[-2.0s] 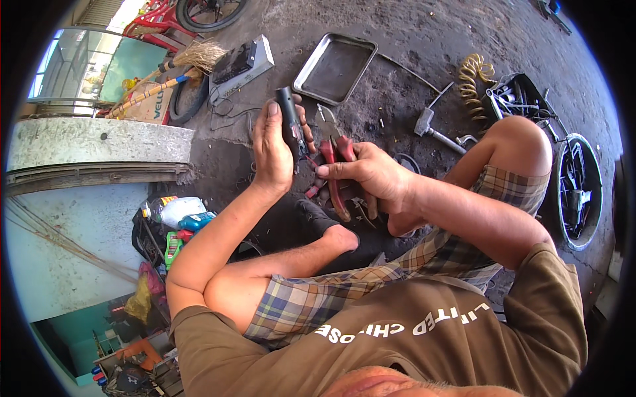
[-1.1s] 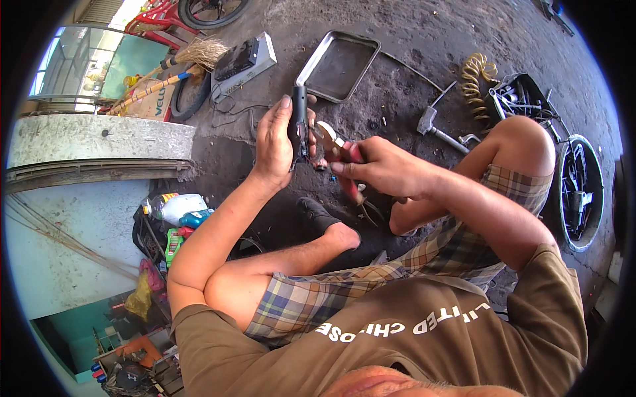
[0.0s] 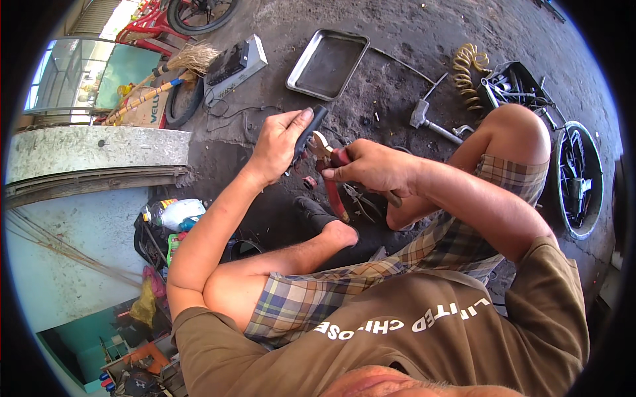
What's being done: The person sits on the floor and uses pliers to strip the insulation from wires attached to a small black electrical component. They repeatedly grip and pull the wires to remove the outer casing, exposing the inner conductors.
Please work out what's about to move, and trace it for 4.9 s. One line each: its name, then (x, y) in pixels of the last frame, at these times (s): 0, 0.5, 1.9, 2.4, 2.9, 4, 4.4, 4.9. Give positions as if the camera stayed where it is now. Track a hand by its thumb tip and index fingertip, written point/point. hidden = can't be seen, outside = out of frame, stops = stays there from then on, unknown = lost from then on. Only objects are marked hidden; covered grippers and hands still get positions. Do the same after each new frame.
black cylindrical electrical component: (307, 132) (290, 128) (293, 123) (288, 125) (296, 124) (311, 140) (311, 154) (315, 145)
red-handled cutting pliers: (331, 162) (333, 155) (330, 138) (334, 132) (344, 113) (344, 118) (341, 120) (350, 111)
left hand: (310, 113)/(320, 127) (286, 99)/(312, 108) (271, 99)/(299, 99) (267, 105)/(294, 102) (277, 103)/(301, 103) (302, 116)/(321, 124) (313, 127)/(324, 133) (309, 119)/(323, 121)
right hand: (325, 177)/(332, 183) (323, 163)/(334, 174) (311, 164)/(325, 162) (314, 154)/(318, 153) (323, 132)/(324, 134) (326, 138)/(334, 137) (323, 139)/(332, 138) (330, 127)/(339, 129)

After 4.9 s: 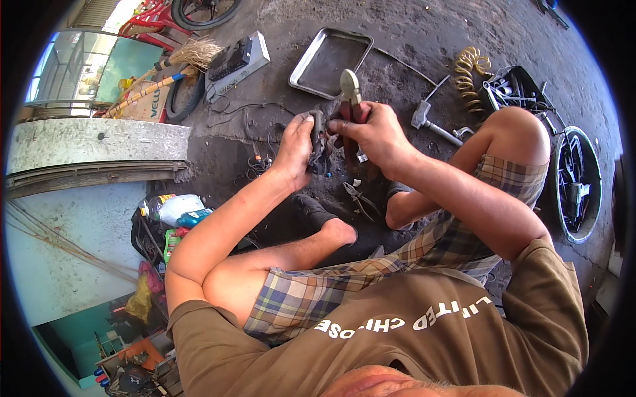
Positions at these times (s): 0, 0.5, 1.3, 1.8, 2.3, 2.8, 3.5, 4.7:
black cylindrical electrical component: (318, 142) (294, 127) (291, 132) (291, 132) (288, 132) (288, 131) (287, 129) (302, 131)
red-handled cutting pliers: (354, 109) (368, 111) (354, 122) (353, 122) (352, 121) (353, 120) (352, 119) (335, 149)
left hand: (313, 116)/(326, 118) (291, 98)/(305, 94) (285, 91)/(303, 103) (283, 90)/(302, 101) (281, 90)/(299, 100) (281, 88)/(300, 99) (274, 89)/(298, 97) (297, 98)/(310, 94)
right hand: (334, 124)/(342, 126) (346, 118)/(353, 123) (335, 135)/(336, 131) (337, 135)/(333, 132) (336, 136)/(333, 130) (336, 132)/(336, 133) (337, 124)/(338, 134) (327, 166)/(348, 170)

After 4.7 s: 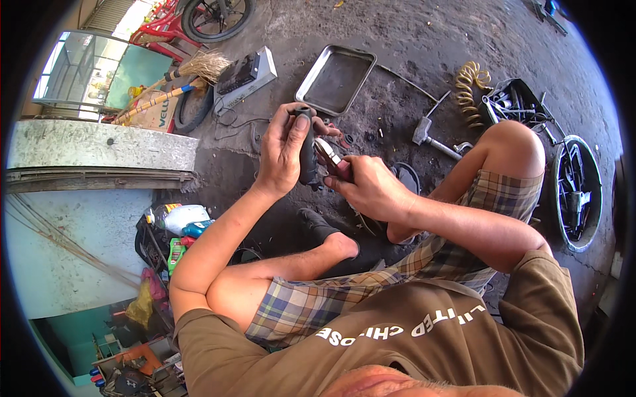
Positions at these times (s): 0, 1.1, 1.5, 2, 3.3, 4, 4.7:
black cylindrical electrical component: (306, 148) (300, 142) (263, 136) (271, 138) (291, 146) (289, 142) (292, 139)
red-handled cutting pliers: (337, 166) (332, 158) (362, 126) (353, 125) (369, 126) (346, 166) (346, 159)
small round socket with wires: hidden hidden (296, 116) (305, 127) (319, 140) stops
left hand: (302, 117)/(314, 113) (293, 110)/(305, 108) (247, 101)/(274, 102) (255, 99)/(287, 102) (324, 154)/(324, 130) (325, 155)/(319, 131) (327, 154)/(316, 135)
right hand: (329, 181)/(349, 186) (320, 175)/(342, 171) (340, 141)/(356, 139) (336, 145)/(337, 142) (355, 126)/(351, 126) (335, 181)/(343, 176) (334, 173)/(346, 166)

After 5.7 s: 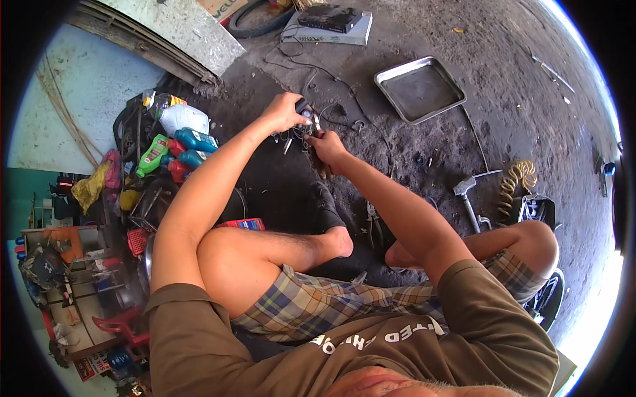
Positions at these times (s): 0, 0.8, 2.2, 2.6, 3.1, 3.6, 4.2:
black cylindrical electrical component: (299, 108) (351, 103) (391, 132) (405, 137) (412, 139) (434, 166) (425, 174)
red-handled cutting pliers: (317, 132) (373, 199) (368, 210) stops
small round socket with wires: (307, 115) (387, 99) (403, 90) (406, 94) (417, 72) (477, 105) (476, 120)
left hand: (308, 120)/(307, 108) (382, 111)/(386, 95) (395, 78)/(405, 93) (400, 82)/(410, 97) (412, 64)/(420, 82) (473, 98)/(477, 118) (473, 120)/(471, 122)
right hand: (306, 137)/(312, 146) (358, 195)/(366, 198) (438, 166)/(414, 165) (416, 172)/(424, 144) (413, 179)/(429, 151) (419, 172)/(419, 155) (402, 169)/(403, 161)

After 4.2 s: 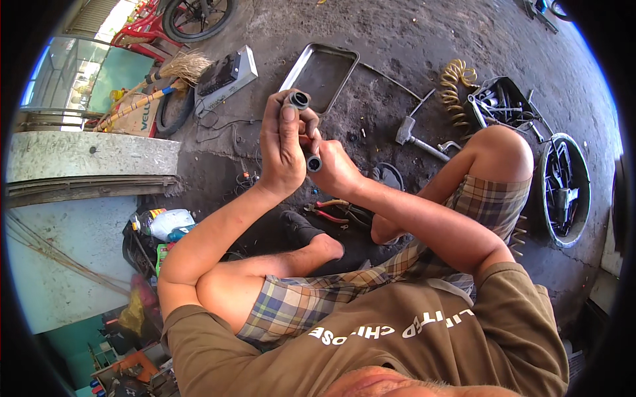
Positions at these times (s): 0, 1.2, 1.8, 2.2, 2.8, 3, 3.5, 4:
black cylindrical electrical component: (313, 161) (244, 178) (256, 173) (264, 168) (274, 161) (259, 158) (263, 159) (282, 133)
small round socket with wires: (298, 100) (214, 127) (234, 122) (246, 119) (264, 116) (252, 117) (250, 117) (243, 107)
left hand: (287, 106)/(304, 101) (207, 138)/(218, 119) (230, 130)/(237, 117) (244, 125)/(246, 115) (251, 113)/(272, 119) (232, 117)/(269, 116) (232, 120)/(266, 116) (230, 108)/(251, 109)
right hand: (311, 165)/(306, 159) (276, 220)/(252, 176) (284, 205)/(261, 173) (282, 209)/(266, 168) (300, 143)/(295, 147) (301, 144)/(290, 153) (292, 167)/(286, 177) (298, 160)/(310, 152)

